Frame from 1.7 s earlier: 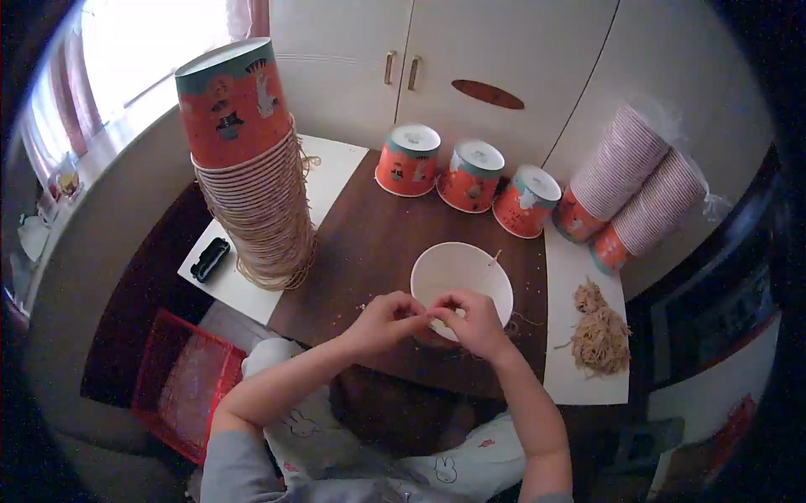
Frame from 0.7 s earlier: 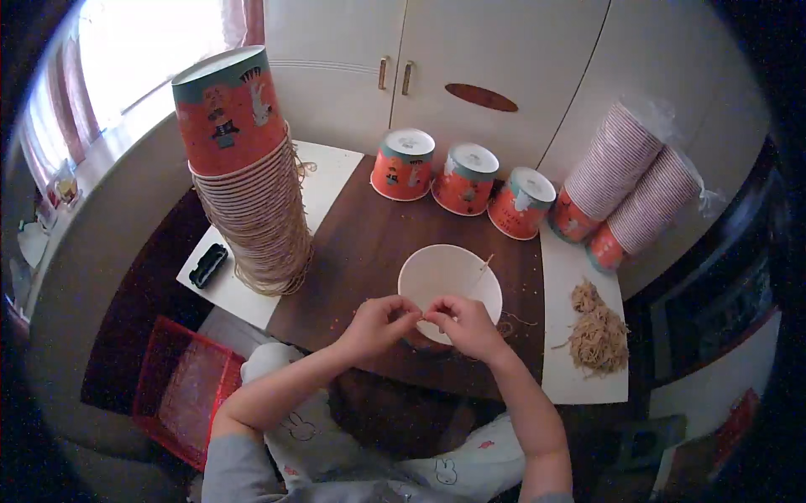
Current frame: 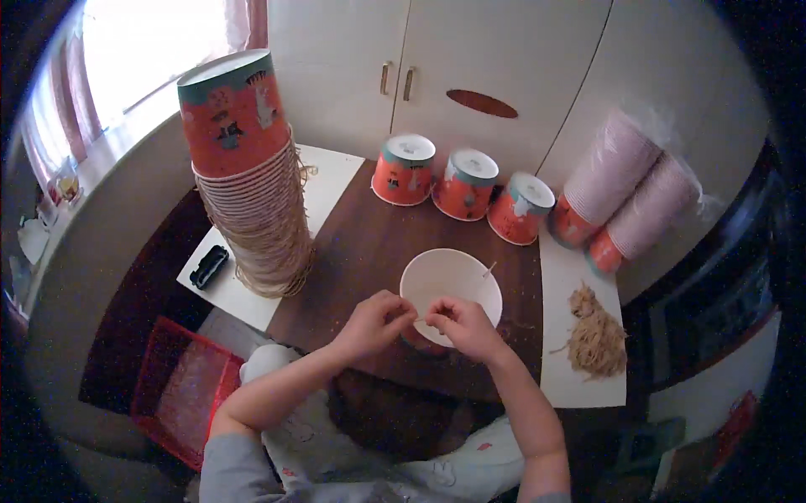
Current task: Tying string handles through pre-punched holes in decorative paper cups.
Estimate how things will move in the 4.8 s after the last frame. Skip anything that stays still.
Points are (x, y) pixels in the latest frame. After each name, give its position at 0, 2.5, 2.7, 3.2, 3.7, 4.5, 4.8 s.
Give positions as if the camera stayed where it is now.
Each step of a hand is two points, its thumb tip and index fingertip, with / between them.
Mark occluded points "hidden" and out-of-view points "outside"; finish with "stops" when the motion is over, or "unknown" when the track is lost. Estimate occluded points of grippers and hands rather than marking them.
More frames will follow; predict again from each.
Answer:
orange Halloween paper cup: (450, 301) (224, 26) (220, 56) (227, 99) (232, 104) stops
orange Halloween paper cup: (404, 171) (404, 171) (404, 171) (404, 171) (404, 171) (424, 186) (452, 245)
left hand: (411, 316)/(409, 312) (173, 72)/(171, 69) (187, 113)/(178, 99) (217, 66)/(198, 27) (363, 133)/(360, 94) (390, 177)/(380, 169) (379, 230)/(382, 241)
right hand: (427, 316)/(428, 315) (241, 178)/(235, 167) (265, 207)/(262, 196) (269, 283)/(262, 264) (435, 476)/(404, 489) (544, 315)/(551, 293) (502, 317)/(513, 286)

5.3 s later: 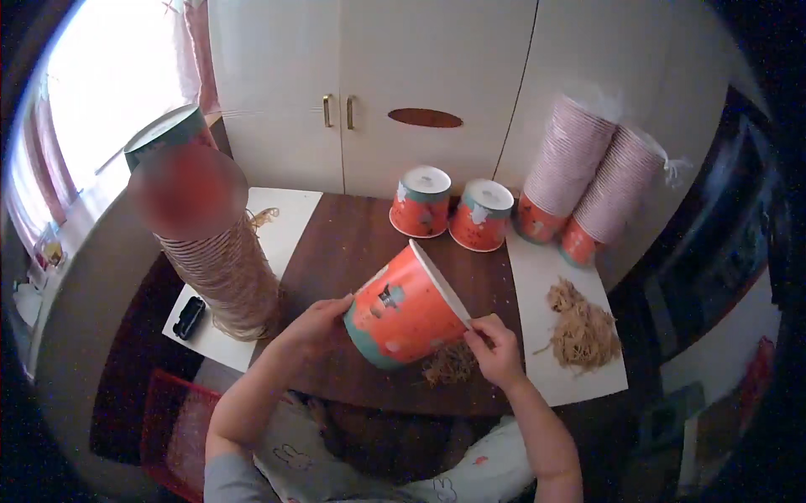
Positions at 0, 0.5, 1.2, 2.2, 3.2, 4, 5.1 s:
orange Halloween paper cup: (403, 308) (411, 323) (409, 323) (405, 312) (396, 311) (402, 331) (402, 331)
piece of twine: hidden (484, 320) (496, 317) (484, 330) (484, 330) (498, 336) (461, 312)
left hand: (352, 296)/(369, 307) (345, 301)/(366, 310) (354, 310)/(355, 312) (405, 359)/(396, 339) (347, 306)/(345, 315) (338, 310)/(327, 320) (370, 321)/(362, 295)
right hand: (469, 333)/(470, 325) (460, 339)/(450, 330) (468, 340)/(457, 329) (417, 367)/(417, 352) (382, 358)/(383, 350) (504, 329)/(516, 328) (404, 307)/(408, 299)

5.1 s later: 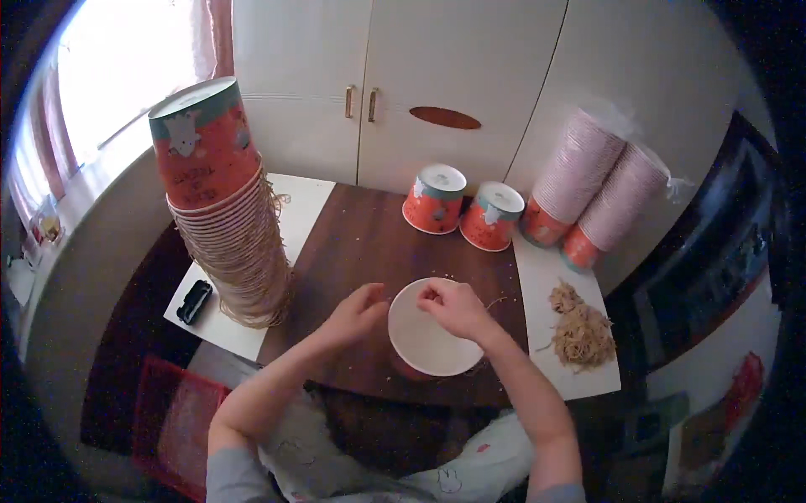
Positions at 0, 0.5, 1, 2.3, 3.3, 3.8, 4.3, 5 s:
orange Halloween paper cup: (436, 328) (435, 329) (434, 330) (433, 331) (408, 331) stops
piece of twine: (494, 302) (485, 302) (482, 303) (480, 304) (380, 299) (369, 297) (364, 305) (355, 310)
left hand: (387, 311)/(377, 286) (387, 304)/(398, 301) (388, 306)/(398, 303) (390, 307)/(393, 302) (338, 264)/(340, 272) (368, 296)/(372, 296) (372, 308)/(373, 308) (366, 312)/(364, 307)
right hand: (424, 298)/(426, 291) (403, 303)/(412, 294) (401, 304)/(409, 296) (402, 305)/(403, 300) (407, 300)/(412, 289) (392, 307)/(388, 298) (387, 308)/(383, 301) (369, 326)/(374, 314)

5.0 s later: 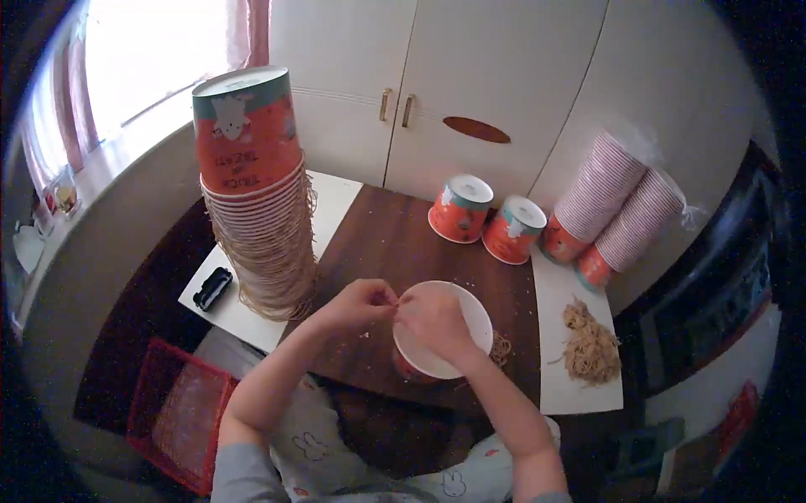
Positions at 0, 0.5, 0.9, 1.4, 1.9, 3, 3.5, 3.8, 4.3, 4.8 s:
left hand: (395, 312)/(393, 307) (390, 304)/(387, 299) (384, 324)/(385, 316) (390, 315)/(389, 307) (390, 315)/(388, 312) (393, 313)/(393, 313) (391, 302)/(391, 306) (387, 296)/(389, 299) (388, 298)/(388, 302) (393, 304)/(390, 297)
right hand: (397, 325)/(404, 315) (399, 310)/(403, 297) (399, 309)/(408, 295) (400, 310)/(410, 297) (398, 311)/(409, 301) (404, 308)/(404, 305) (403, 317)/(403, 314) (402, 322)/(402, 319) (407, 316)/(407, 311) (401, 297)/(404, 293)

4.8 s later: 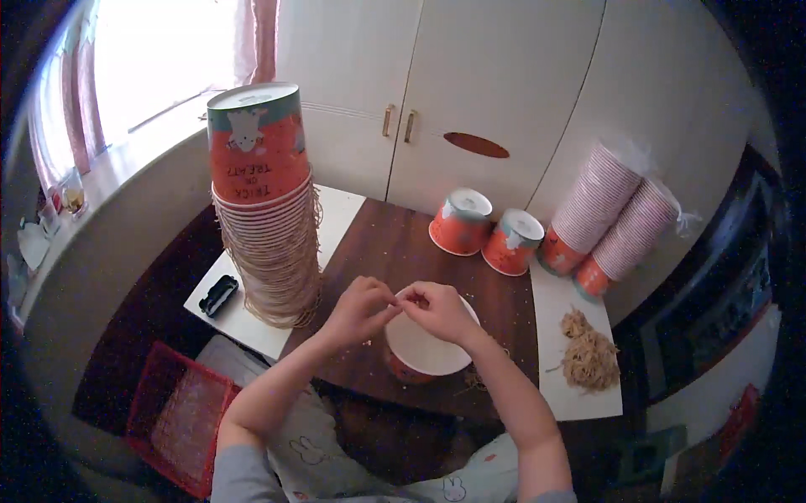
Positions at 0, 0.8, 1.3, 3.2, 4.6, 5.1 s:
orange Halloween paper cup: (431, 333) (431, 333) (431, 333) (428, 325) (413, 298) (415, 298)
piece of twine: (395, 302) (391, 298) (389, 289) (510, 277) (454, 289) (415, 341)
left hand: (395, 312)/(392, 305) (390, 308)/(385, 302) (381, 321)/(380, 313) (428, 380)/(428, 367) (432, 348)/(430, 352) (413, 367)/(407, 358)
right hand: (403, 305)/(405, 301) (394, 294)/(395, 278) (397, 277)/(399, 264) (550, 253)/(545, 248) (475, 272)/(472, 277) (423, 353)/(420, 332)

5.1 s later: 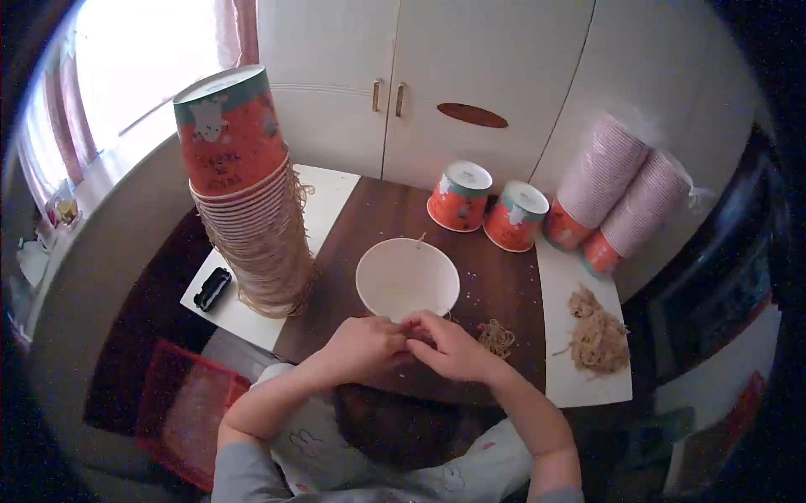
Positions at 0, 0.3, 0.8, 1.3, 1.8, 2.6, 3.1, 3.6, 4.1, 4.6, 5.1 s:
orange Halloween paper cup: (407, 283) (405, 283) (412, 288) (414, 288) (426, 296) (429, 302) (428, 302) (428, 301) (428, 301) (433, 297) (434, 304)
piece of twine: (405, 331) (400, 331) (399, 314) (395, 313) (405, 304) (453, 294) (452, 295) (452, 294) (453, 294) (464, 281) (463, 286)
left hand: (406, 357)/(399, 347) (396, 344)/(388, 334) (375, 323)/(379, 315) (374, 318)/(380, 310) (376, 319)/(383, 312) (376, 325)/(380, 319) (375, 326)/(381, 319) unknown
right hand: (415, 343)/(411, 320) (404, 340)/(401, 332) (405, 314)/(404, 311) (402, 314)/(399, 313) (408, 308)/(406, 307) (399, 325)/(399, 320) (398, 325)/(398, 320) (396, 325)/(397, 320) (393, 325)/(393, 320) (398, 320)/(397, 315) (401, 318)/(399, 312)

